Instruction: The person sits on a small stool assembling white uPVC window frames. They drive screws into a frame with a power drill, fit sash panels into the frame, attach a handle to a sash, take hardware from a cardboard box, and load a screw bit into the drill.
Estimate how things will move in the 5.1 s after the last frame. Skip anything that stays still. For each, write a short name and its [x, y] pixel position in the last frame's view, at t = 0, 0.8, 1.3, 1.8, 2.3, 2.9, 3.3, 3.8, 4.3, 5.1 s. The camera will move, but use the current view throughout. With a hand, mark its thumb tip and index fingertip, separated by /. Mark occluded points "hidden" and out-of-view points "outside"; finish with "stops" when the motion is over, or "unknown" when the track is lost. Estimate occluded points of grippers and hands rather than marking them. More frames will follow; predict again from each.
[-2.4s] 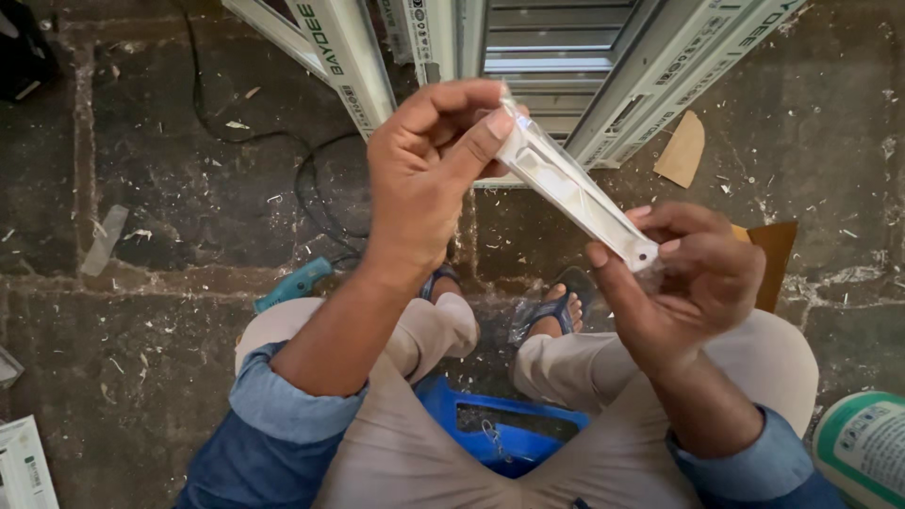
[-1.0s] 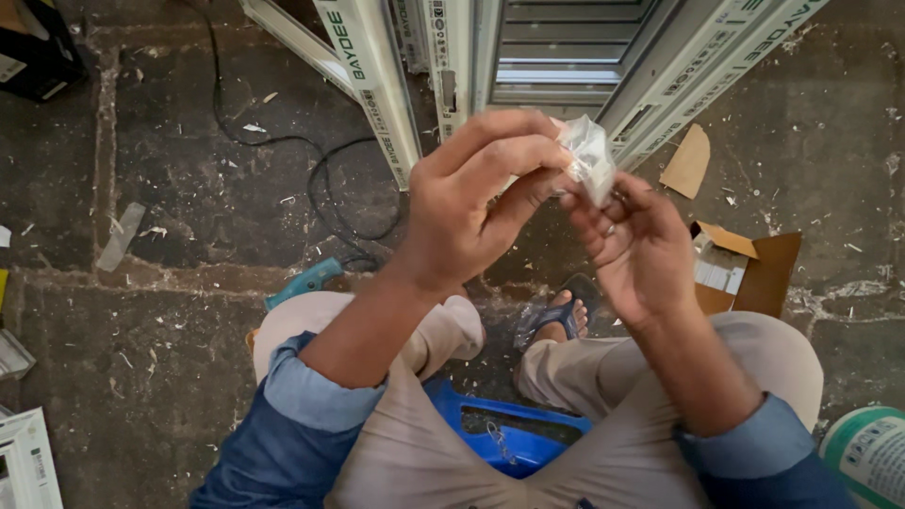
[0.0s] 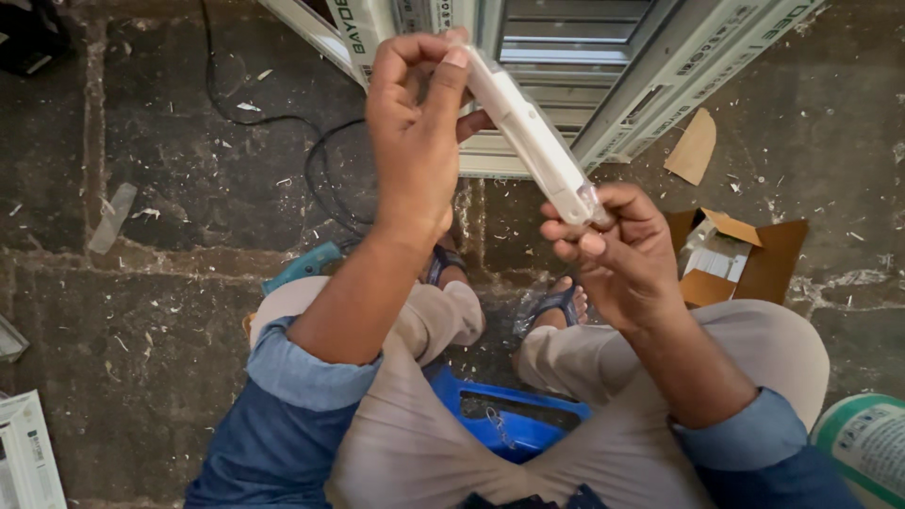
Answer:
white window latch: [529, 136] [537, 111] [539, 127] [563, 152] [561, 173] [687, 102] [568, 179] [533, 204] [515, 227] [527, 271]
clear plastic sleeve: [532, 139] [521, 122] [529, 118] [553, 119] [516, 100] [472, 269] [431, 257] [380, 242] stops
left hand: [454, 59]/[449, 55] [436, 51]/[435, 54] [450, 57]/[444, 50] [505, 82]/[494, 81] [451, 70]/[441, 74] [533, 190]/[521, 159] [582, 184]/[583, 136] [593, 195]/[560, 157] [512, 107]/[556, 140] [580, 164]/[577, 183]
right hand: [592, 235]/[592, 197] [619, 205]/[632, 188] [611, 205]/[601, 189] [614, 201]/[603, 191] [636, 200]/[631, 203] [746, 156]/[722, 150] [616, 206]/[604, 204] [615, 240]/[578, 215] [617, 237]/[583, 216] [594, 239]/[566, 213]

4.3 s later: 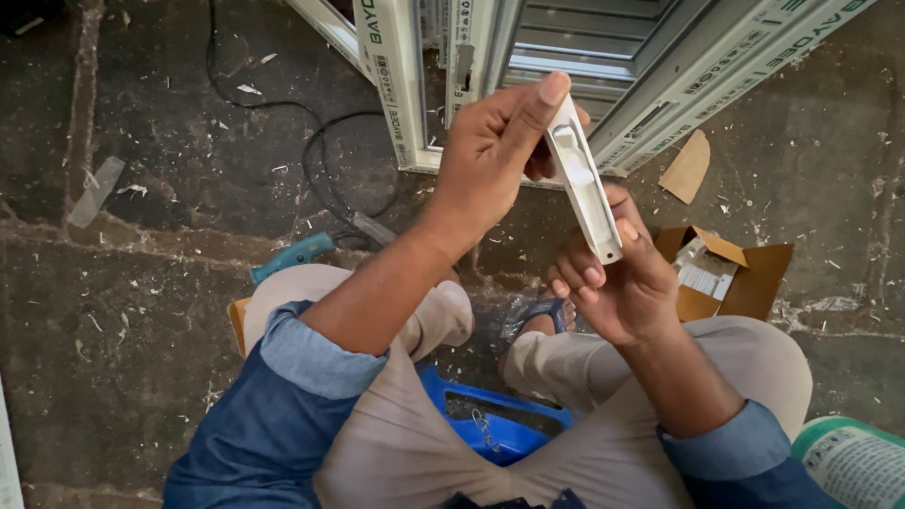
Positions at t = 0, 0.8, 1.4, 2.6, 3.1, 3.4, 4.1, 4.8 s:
white window latch: [583, 178] [584, 225] hidden [667, 126] [669, 123] [664, 126] [653, 135] [653, 135]
white latch in plastic sleeve: hidden hidden hidden hidden hidden hidden [693, 262] [794, 225]
left hand: [547, 88]/[581, 128] [606, 151]/[598, 173] [569, 96]/[572, 126] [583, 124]/[582, 137] [585, 128]/[585, 138] [578, 127]/[579, 128] [533, 139]/[530, 137] [586, 183]/[581, 172]
right hand: [630, 229]/[598, 207] [605, 232]/[577, 206] [628, 155]/[647, 138] [641, 130]/[679, 122] [635, 123]/[678, 121] [684, 126]/[703, 120] [678, 265]/[704, 263] [839, 227]/[825, 231]

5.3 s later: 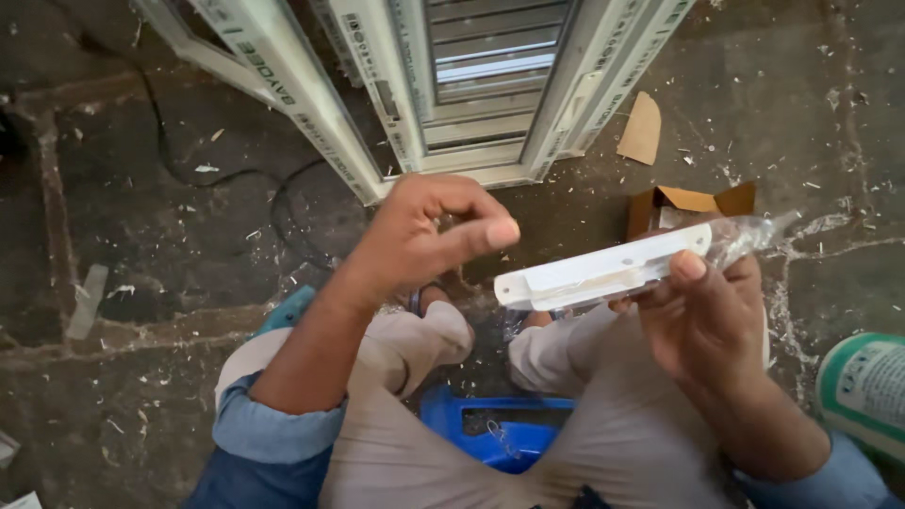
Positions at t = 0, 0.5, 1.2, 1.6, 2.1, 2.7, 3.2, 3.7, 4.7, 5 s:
white latch in plastic sleeve: [608, 269] [654, 232] [700, 220] [693, 234] [693, 251] [675, 278] hidden hidden hidden hidden
brown cardboard hardware box: [686, 212] [686, 212] [686, 212] [686, 212] [686, 212] [686, 212] [712, 233] [695, 229] [685, 243] [684, 244]
left hand: [508, 239]/[508, 232] [508, 251]/[509, 240] [461, 196]/[464, 185] [462, 207]/[465, 196] [465, 211]/[469, 197] [471, 218]/[473, 203] [473, 219]/[475, 204] [488, 221]/[490, 206] [508, 217]/[507, 203] [508, 216]/[507, 200]
right hand: [693, 258]/[680, 262] [753, 231]/[744, 218] [711, 200]/[726, 206] [702, 212]/[713, 204] [698, 227]/[715, 217] [672, 259]/[685, 242] [681, 245]/[696, 220] [654, 225]/[657, 214] [638, 236]/[645, 210] [640, 244]/[640, 227]

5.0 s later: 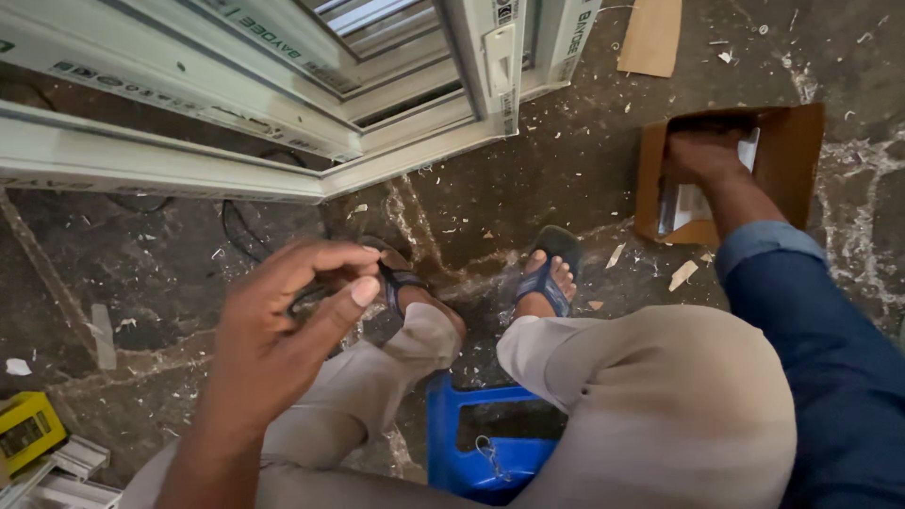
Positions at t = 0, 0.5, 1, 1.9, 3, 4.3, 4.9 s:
white window latch: hidden hidden hidden hidden hidden [320, 294] [300, 250]
clear plastic sleeve: hidden hidden hidden hidden hidden [320, 290] [297, 246]
left hand: [371, 288]/[369, 260] [374, 286]/[370, 258] [370, 291]/[367, 258] [373, 299]/[371, 263] [353, 299]/[353, 259] [285, 316]/[361, 261] [230, 254]/[188, 190]
right hand: [659, 180]/[660, 153] [661, 183]/[671, 153] [664, 183]/[663, 156] [659, 177]/[663, 148] [649, 193]/[649, 167] [330, 254]/[326, 201] [381, 263]/[364, 223]

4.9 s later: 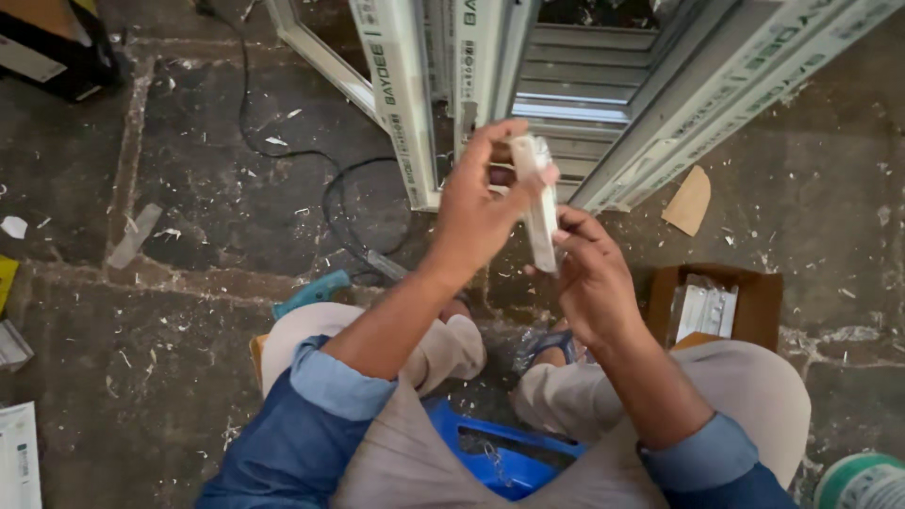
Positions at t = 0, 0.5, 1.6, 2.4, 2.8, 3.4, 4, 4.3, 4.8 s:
white window latch: [537, 202] [550, 202] [608, 185] [630, 198] [571, 159] [539, 219] [532, 175] [598, 151] [650, 177]
clear plastic sleeve: [537, 199] [560, 203] [608, 190] [625, 202] [570, 166] [538, 220] [487, 160] [501, 124] [475, 316]
left hand: [546, 175]/[528, 137] [520, 150]/[519, 152] [504, 146]/[528, 152] [550, 177]/[559, 184] [516, 143]/[519, 143] [551, 182]/[553, 187] [462, 113]/[466, 115] [455, 116]/[454, 115] [475, 248]/[474, 240]
right hand: [563, 237]/[556, 213] [577, 223]/[568, 210] [695, 206]/[689, 201] [745, 216]/[730, 209] [716, 195]/[705, 193] [557, 217]/[530, 216] [575, 209]/[578, 194] [638, 194]/[647, 179] [702, 179]/[721, 162]

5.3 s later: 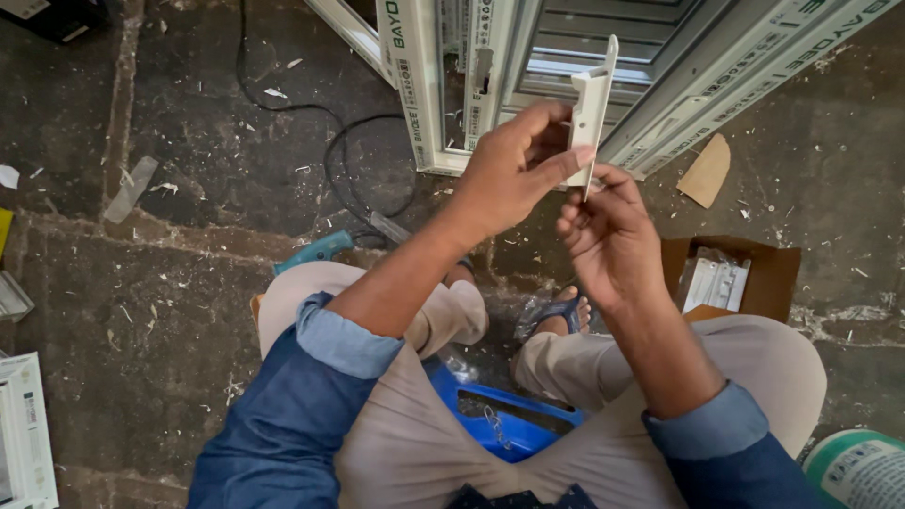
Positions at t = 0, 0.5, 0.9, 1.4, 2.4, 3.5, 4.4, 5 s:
white window latch: [591, 120] [590, 135] [592, 137] [593, 134] [483, 100] hidden hidden hidden
left hand: [588, 157]/[582, 119] [603, 171]/[569, 146] [580, 136]/[575, 140] [574, 131]/[575, 139] [482, 79]/[488, 70] [466, 62]/[474, 58] [472, 110]/[458, 94] [338, 311]/[331, 303]
right hand: [598, 188]/[595, 167] [614, 190]/[588, 176] [622, 187]/[595, 183] [620, 188]/[591, 176] [554, 195]/[572, 177] [498, 333]/[484, 295] [520, 330]/[500, 287] [649, 268]/[649, 229]

